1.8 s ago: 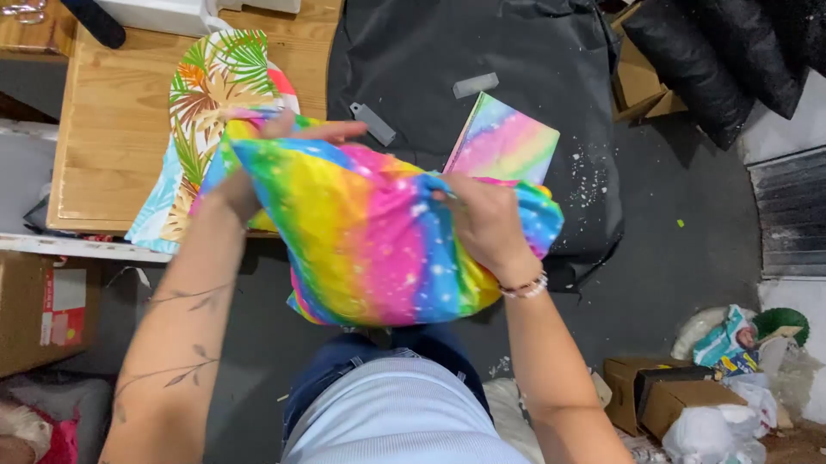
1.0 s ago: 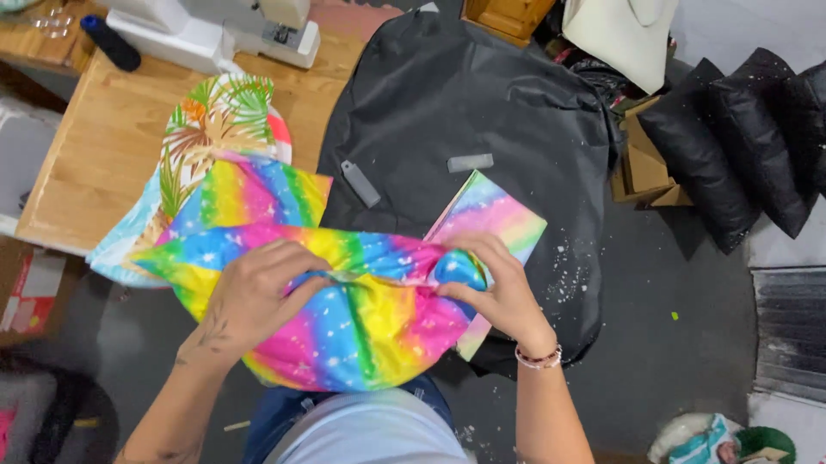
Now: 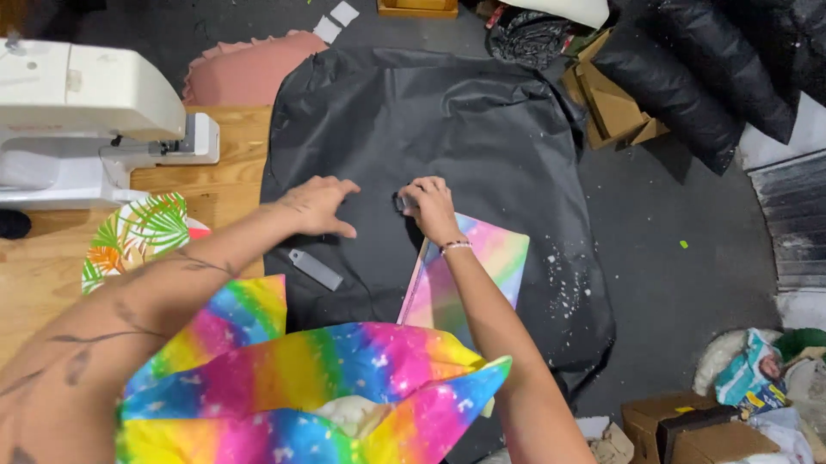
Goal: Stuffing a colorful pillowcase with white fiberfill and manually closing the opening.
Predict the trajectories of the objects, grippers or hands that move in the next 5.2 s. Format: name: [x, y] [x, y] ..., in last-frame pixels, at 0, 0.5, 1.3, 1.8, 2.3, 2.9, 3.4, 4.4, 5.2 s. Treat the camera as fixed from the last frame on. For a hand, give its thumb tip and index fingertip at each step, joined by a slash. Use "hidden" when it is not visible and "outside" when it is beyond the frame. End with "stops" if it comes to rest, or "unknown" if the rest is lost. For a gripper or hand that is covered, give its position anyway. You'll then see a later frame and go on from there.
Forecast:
rainbow stuffed pillowcase: [316, 397] [316, 397] [316, 397] [316, 397] [316, 397] [316, 397] [316, 397] [316, 397] [322, 415]
small clear plastic pin case: [407, 201] [365, 199] [357, 196] [352, 205] [360, 211] [364, 223] [350, 209] [312, 201] [294, 219]
small metal straight pin: hidden hidden hidden hidden hidden hidden [384, 203] [400, 198] [400, 198]
left hand: [353, 232]/[356, 189] [357, 201]/[367, 172] [358, 208]/[357, 186] [346, 215]/[350, 199] [354, 218]/[360, 202] [349, 220]/[361, 213] [348, 219]/[350, 200] [328, 219]/[303, 194] [285, 393]/[281, 358]
right hand: [405, 211]/[402, 195] [377, 202]/[371, 192] [369, 185]/[370, 177] [393, 185]/[392, 180] [399, 201]/[397, 194] [369, 223]/[372, 214] [390, 192]/[390, 186] [412, 216]/[418, 207] [485, 313]/[480, 307]

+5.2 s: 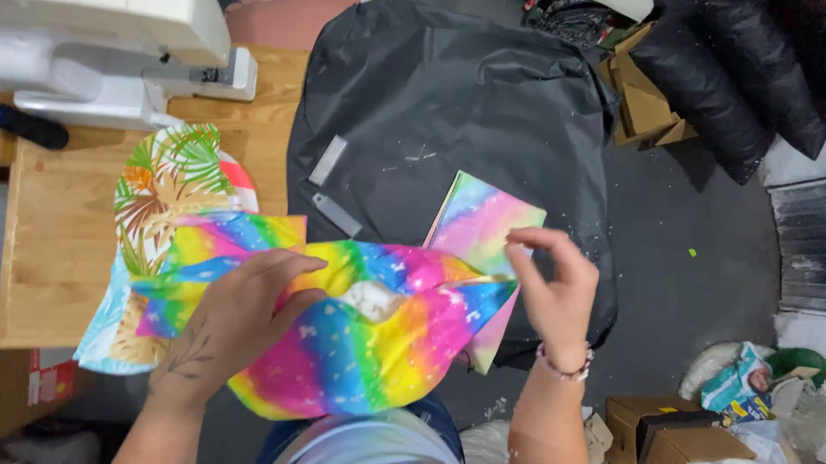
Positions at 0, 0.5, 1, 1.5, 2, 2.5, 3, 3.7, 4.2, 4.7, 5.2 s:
rainbow stuffed pillowcase: [348, 325] [323, 359] [327, 414] outside outside outside [362, 423] [354, 395] [341, 382] [349, 384] [355, 387]
left hand: [318, 298]/[316, 268] [284, 339]/[287, 335] [292, 421]/[286, 420] outside outside outside [270, 457]/[259, 405] [234, 437]/[236, 358] [278, 461]/[267, 387] [255, 402]/[196, 351] [373, 379]/[385, 373]
right hand: [515, 244]/[511, 238] [347, 348]/[343, 310] [316, 419]/[330, 392] outside outside outside [397, 439]/[407, 457] [413, 440]/[422, 418] [404, 370]/[396, 361] [416, 385]/[414, 377] [429, 389]/[421, 387]

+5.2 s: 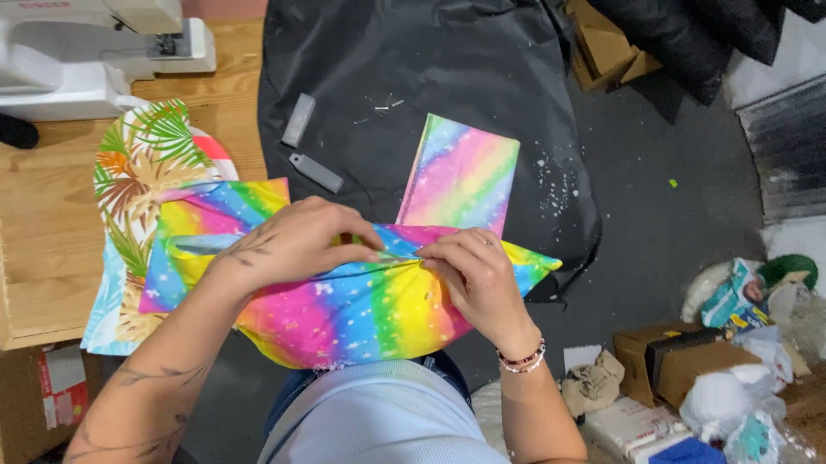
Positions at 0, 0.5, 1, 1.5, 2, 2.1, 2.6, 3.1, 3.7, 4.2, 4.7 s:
rainbow stuffed pillowcase: [361, 291] [360, 289] [353, 289] [351, 289] [342, 297] [341, 297] [343, 290] [347, 287] [349, 282] stops
left hand: [373, 251]/[384, 251] [343, 217]/[352, 225] [351, 218]/[354, 193] [341, 226]/[354, 188] [337, 228]/[337, 183] [337, 228]/[334, 180] [348, 274]/[348, 229] [323, 271]/[328, 258] [336, 233]/[332, 233] [327, 234]/[325, 235] [337, 241]/[336, 240]
right hand: [427, 257]/[419, 257] [419, 249]/[412, 241] [421, 244]/[414, 236] [415, 244]/[409, 233] [349, 228]/[347, 201] [346, 224]/[338, 207] [353, 202]/[347, 197] [353, 194]/[350, 188] [333, 223]/[329, 222] [400, 249]/[399, 226] [414, 237]/[411, 237]

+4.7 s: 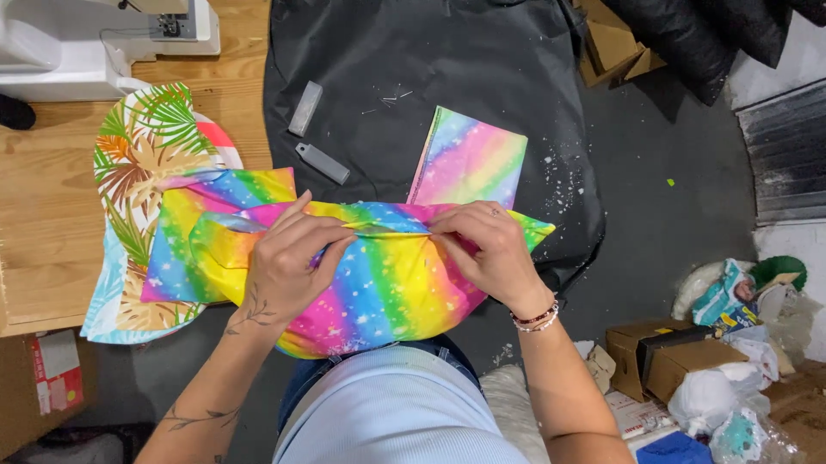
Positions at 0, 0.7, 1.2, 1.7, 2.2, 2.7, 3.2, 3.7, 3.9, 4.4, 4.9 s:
rainbow stuffed pillowcase: [368, 275] [371, 277] [371, 276] [367, 275] [369, 274] [367, 274] [370, 276] [373, 276] [376, 274] [376, 267] [383, 244]
left hand: [353, 237]/[353, 235] [352, 236]/[337, 238] [354, 227]/[362, 228] [351, 231]/[357, 230] [350, 226]/[358, 227] [357, 226]/[361, 225] [362, 230]/[367, 228] [396, 238]/[400, 225] [394, 232]/[398, 228] [392, 228]/[395, 226] [386, 215]/[387, 216]
right hand: [430, 234]/[428, 234] [437, 225]/[433, 219] [421, 243]/[422, 211] [406, 230]/[404, 209] [410, 225]/[407, 214] [411, 226]/[405, 223] [419, 234]/[391, 240] [417, 238]/[399, 233] [426, 237]/[420, 223] [451, 150]/[446, 133] [414, 102]/[414, 89]

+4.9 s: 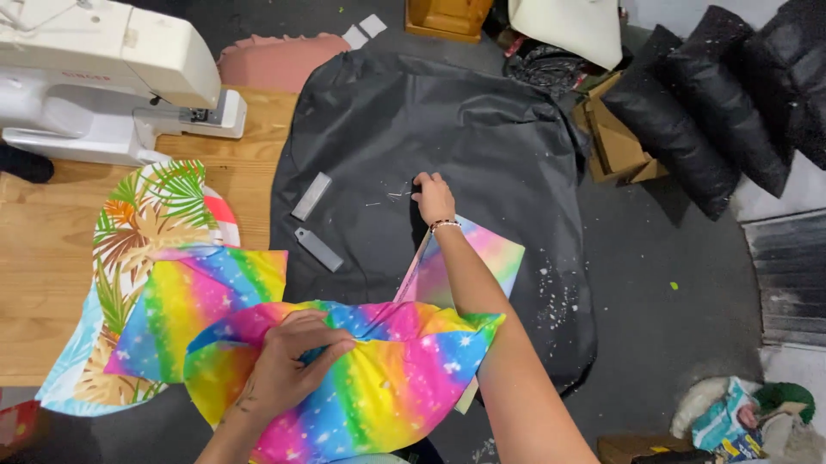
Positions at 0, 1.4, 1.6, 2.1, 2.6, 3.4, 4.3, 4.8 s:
rainbow stuffed pillowcase: [342, 376] [330, 398] [327, 400] [331, 399] [331, 401] [336, 401] [338, 401] [346, 400]
small metal straight pin: [410, 193] [357, 350] [353, 349] [360, 343] [358, 342] [362, 345] [364, 354] hidden
left hand: [351, 346]/[353, 344] [348, 351]/[350, 354] [345, 348]/[348, 349] [349, 348]/[353, 349] [345, 350]/[345, 350] [354, 349]/[354, 348] [348, 353]/[359, 356] [361, 358]/[364, 366]
right hand: [415, 196]/[416, 184] [357, 364]/[359, 358] [356, 362]/[356, 354] [365, 357]/[369, 354] [355, 363]/[362, 358] [356, 358]/[365, 354] [368, 359]/[371, 358] [369, 366]/[375, 362]

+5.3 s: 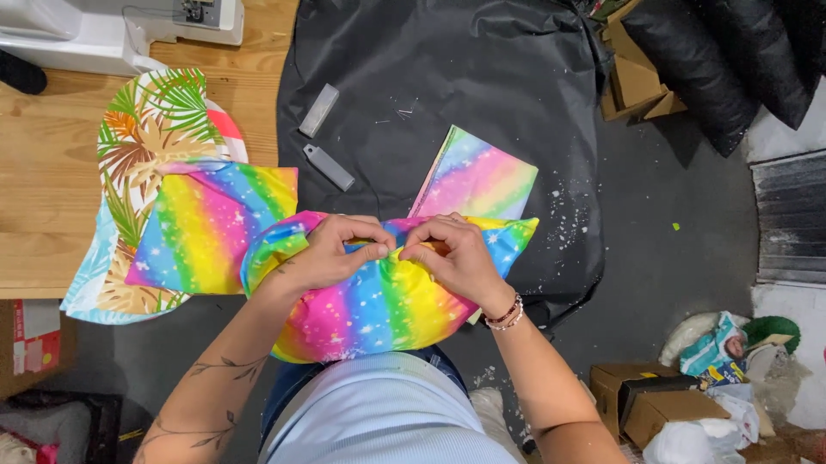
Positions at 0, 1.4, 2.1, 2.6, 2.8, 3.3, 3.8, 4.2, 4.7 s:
rainbow stuffed pillowcase: [374, 286] [372, 285] [359, 291] [360, 295] [361, 296] [361, 298] [358, 295] [355, 294] [350, 296]
left hand: [392, 247]/[395, 255] [386, 243]/[396, 246] [329, 238]/[327, 223] [330, 272]/[328, 258] [333, 286]/[332, 268] [330, 247]/[333, 245] [331, 221]/[326, 221] [336, 221]/[326, 220] [329, 221]/[317, 213]
right hand: [399, 252]/[405, 250] [412, 253]/[408, 239] [402, 260]/[403, 248] [405, 268]/[405, 269] [404, 268]/[404, 268] [402, 266]/[404, 263] [405, 256]/[405, 247] [400, 255]/[400, 242] [332, 229]/[329, 220]

